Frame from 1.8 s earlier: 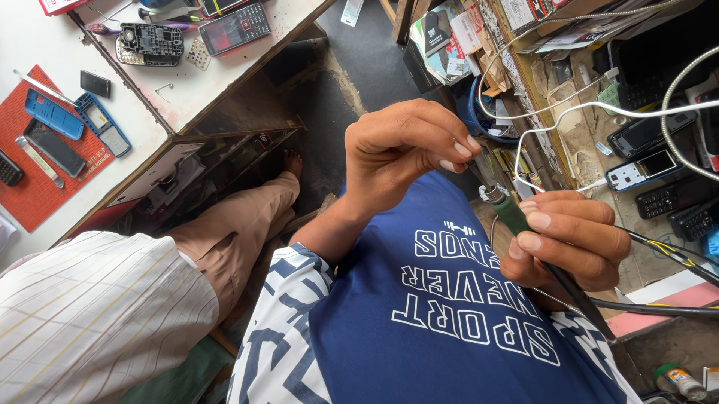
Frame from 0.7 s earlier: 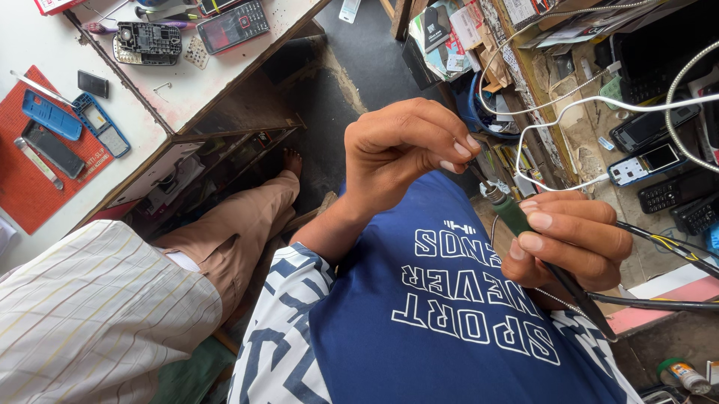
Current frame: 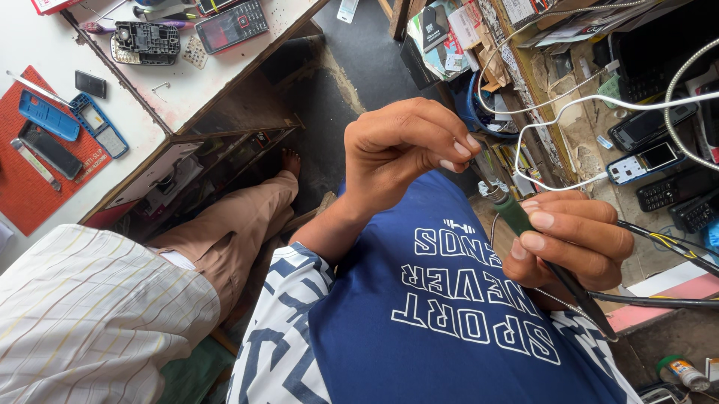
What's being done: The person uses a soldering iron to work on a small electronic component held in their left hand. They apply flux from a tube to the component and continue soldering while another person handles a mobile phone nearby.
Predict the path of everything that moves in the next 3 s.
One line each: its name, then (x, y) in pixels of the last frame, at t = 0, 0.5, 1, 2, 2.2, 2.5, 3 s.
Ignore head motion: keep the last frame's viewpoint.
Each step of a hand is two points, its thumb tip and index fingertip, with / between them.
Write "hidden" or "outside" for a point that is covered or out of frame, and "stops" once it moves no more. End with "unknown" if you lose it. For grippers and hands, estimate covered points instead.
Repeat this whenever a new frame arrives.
green and black soldering iron: (527, 233) (526, 232) (526, 231) (526, 231) (544, 233) (592, 222) (607, 178)
right hand: (508, 234)/(530, 238) (508, 233)/(530, 238) (506, 233)/(529, 238) (509, 233)/(533, 236) (527, 237)/(558, 234) (603, 250)/(622, 206) (636, 204)/(604, 170)

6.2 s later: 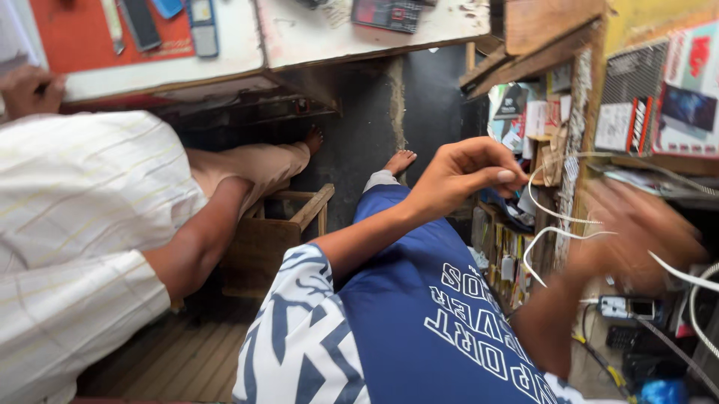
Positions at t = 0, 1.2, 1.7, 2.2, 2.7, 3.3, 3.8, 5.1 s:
tiny electronic component: (520, 178) (324, 109) (322, 104) (314, 104) (292, 94) (357, 79) (371, 74) (383, 90)
green-handled scalpel: hidden hidden hidden hidden (391, 37) (434, 108) (458, 89) (455, 113)
left hand: (505, 172)/(512, 171) (319, 109)/(318, 106) (317, 105)/(316, 100) (308, 106)/(309, 102) (283, 96)/(283, 90) (341, 76)/(352, 75) (358, 73)/(363, 72) (373, 89)/(378, 87)

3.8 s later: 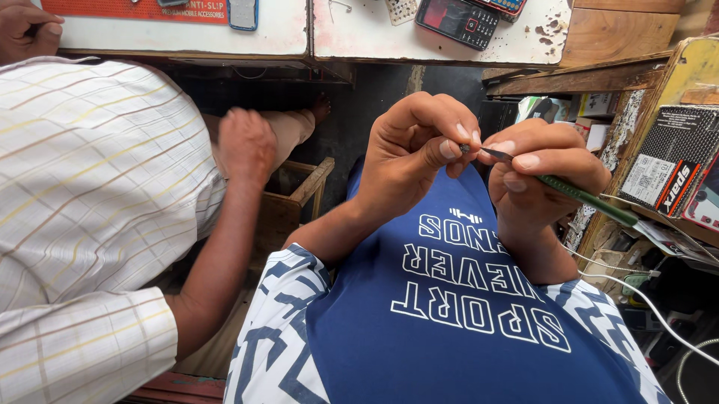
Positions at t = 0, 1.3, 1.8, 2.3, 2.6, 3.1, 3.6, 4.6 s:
tiny electronic component: (464, 148) (471, 165) (470, 158) (467, 151) stops
green-handled scalpel: (555, 184) (551, 216) (549, 210) (546, 203) stops
left hand: (450, 144)/(454, 142) (460, 161)/(464, 159) (458, 153)/(463, 152) (458, 147)/(463, 146) stops
right hand: (511, 173)/(529, 156) (486, 186)/(508, 180) (480, 183)/(504, 176) (482, 174)/(505, 169) stops

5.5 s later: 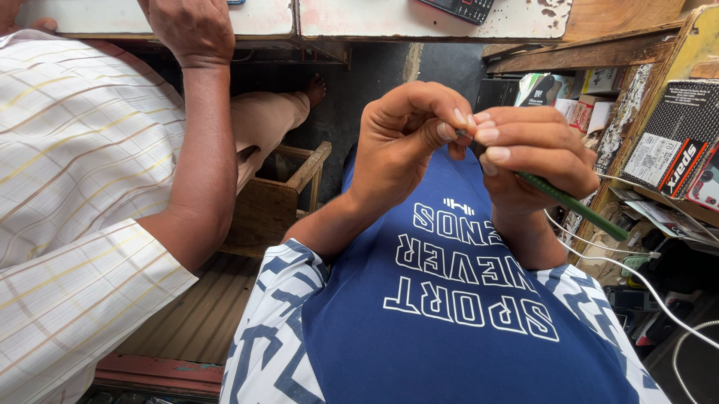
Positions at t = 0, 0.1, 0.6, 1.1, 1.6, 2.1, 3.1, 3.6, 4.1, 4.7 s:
tiny electronic component: (460, 134) (461, 132) (458, 128) (456, 117) (587, 202) (581, 254) (513, 350) (514, 345) (492, 370) outside
green-handled scalpel: (544, 186) (546, 183) (542, 180) (567, 245) (580, 281) (443, 376) outside outside outside outside
left hand: (449, 126)/(453, 127) (450, 126)/(453, 126) (447, 121)/(451, 122) (448, 111)/(454, 117) (574, 189)/(578, 191) (583, 252)/(588, 249) (512, 350)/(520, 351) (512, 344)/(521, 347) (494, 371)/(494, 370) outside
right hand: (475, 153)/(498, 148) (476, 153)/(499, 148) (476, 150)/(499, 141) (581, 154)/(600, 126) (584, 247)/(596, 245) (469, 367)/(465, 376) outside (356, 402)/outside outside outside

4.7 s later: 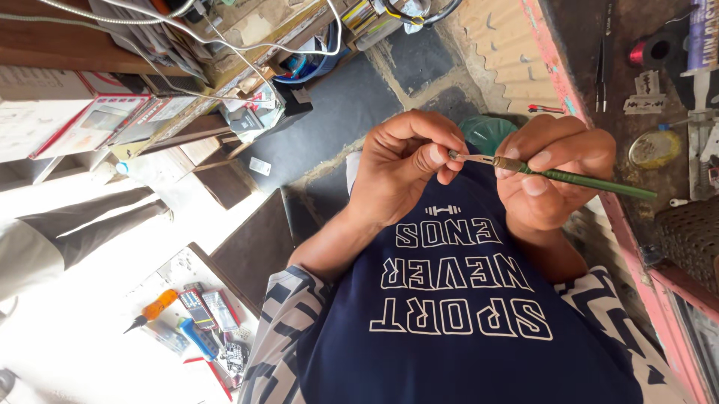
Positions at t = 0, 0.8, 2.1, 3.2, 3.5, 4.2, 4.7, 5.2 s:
tiny electronic component: (454, 155) (459, 154) (460, 151) (389, 141) (368, 142) (329, 169) (259, 182) (220, 180)
green-handled scalpel: (555, 175) (557, 179) (557, 183) (644, 31) (634, 16) stops
left hand: (440, 150)/(451, 152) (446, 152)/(454, 147) (446, 149)/(455, 147) (383, 139)/(387, 134) (359, 141)/(362, 136) (325, 169)/(321, 165) (255, 183)/(249, 179) (211, 184)/(206, 175)
right hand: (530, 176)/(548, 154) (521, 176)/(545, 158) (521, 175)/(545, 164) (612, 59)/(637, 71) (612, 44)/(641, 51) outside unknown

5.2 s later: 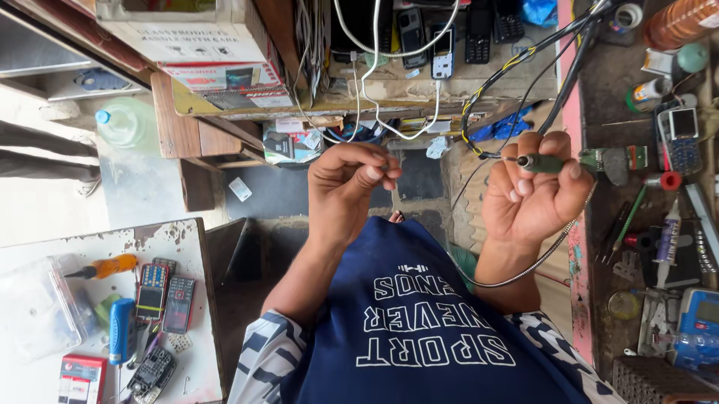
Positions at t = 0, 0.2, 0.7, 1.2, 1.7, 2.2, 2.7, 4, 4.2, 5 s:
green and black soldering iron: (555, 165) (542, 180) (492, 245) (481, 254) (476, 247) (475, 243) (473, 241) (474, 238) stops
tiny electronic component: (384, 171) (387, 176) (391, 194) (391, 198) (390, 198) (390, 195) (389, 190) stops
left hand: (375, 169)/(375, 161) (379, 175)/(379, 166) (383, 191)/(385, 186) (380, 195)/(377, 186) (381, 196)/(374, 189) (381, 192)/(373, 186) (380, 189)/(372, 181) (383, 189)/(373, 179) stops
right hand: (579, 164)/(547, 156) (562, 183)/(533, 172) (485, 245)/(497, 230) (462, 254)/(473, 240) (460, 249)/(472, 236) (458, 243)/(471, 230) (458, 240)/(471, 228) (459, 238)/(471, 227) (458, 236)/(470, 228) (455, 233)/(467, 224)

